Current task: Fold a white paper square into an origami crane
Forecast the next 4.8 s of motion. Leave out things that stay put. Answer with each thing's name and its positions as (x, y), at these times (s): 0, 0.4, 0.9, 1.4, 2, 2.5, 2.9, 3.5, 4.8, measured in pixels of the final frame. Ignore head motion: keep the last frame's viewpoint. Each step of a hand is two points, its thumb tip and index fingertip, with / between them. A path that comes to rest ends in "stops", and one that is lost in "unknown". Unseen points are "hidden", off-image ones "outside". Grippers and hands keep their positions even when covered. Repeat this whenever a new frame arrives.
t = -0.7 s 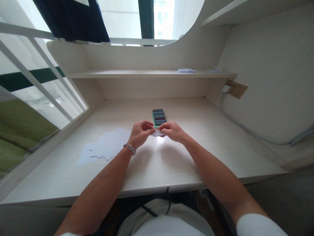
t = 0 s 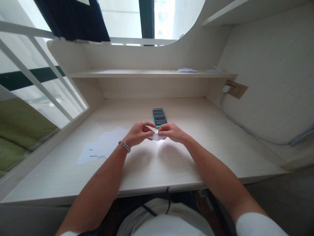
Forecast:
folded white origami paper: (156, 136) (158, 134) (155, 126) (157, 126) (155, 125) (156, 126) (156, 130) stops
left hand: (155, 134)/(155, 128) (158, 132)/(157, 129) (158, 128)/(155, 125) stops
right hand: (158, 134)/(159, 135) (157, 132)/(159, 133) (157, 126)/(158, 126) (155, 128)/(157, 128) (157, 126)/(157, 124) (156, 126)/(156, 124) (156, 129)/(156, 128) stops

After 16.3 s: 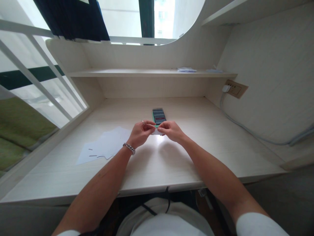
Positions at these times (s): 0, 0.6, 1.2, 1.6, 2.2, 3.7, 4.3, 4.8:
folded white origami paper: (156, 132) (157, 134) (158, 133) (157, 132) (157, 131) (156, 125) stops
left hand: (157, 129)/(156, 125) (157, 131)/(157, 132) (156, 130)/(156, 132) (155, 130)/(155, 132) (151, 129)/(151, 131) (156, 126)/(156, 128) (157, 127)/(155, 126) (156, 127)/(153, 127)

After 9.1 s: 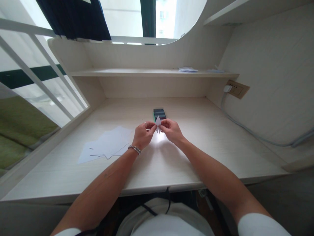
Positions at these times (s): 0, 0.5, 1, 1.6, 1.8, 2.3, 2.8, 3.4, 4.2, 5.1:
folded white origami paper: (158, 125) (158, 125) (159, 126) (161, 131) (161, 129) (158, 124) stops
left hand: (157, 126)/(156, 127) (160, 128)/(156, 128) (161, 128)/(157, 128) (163, 134)/(160, 132) (163, 133)/(159, 131) (159, 127)/(155, 125) (160, 129)/(156, 126) (159, 129)/(157, 128) (160, 129)/(158, 127) (159, 128)/(156, 126)
right hand: (158, 126)/(159, 125) (157, 127)/(158, 125) (157, 127)/(160, 127) (160, 121)/(162, 124) (161, 120)/(161, 123) (158, 125)/(162, 124) (158, 128)/(161, 125) stops

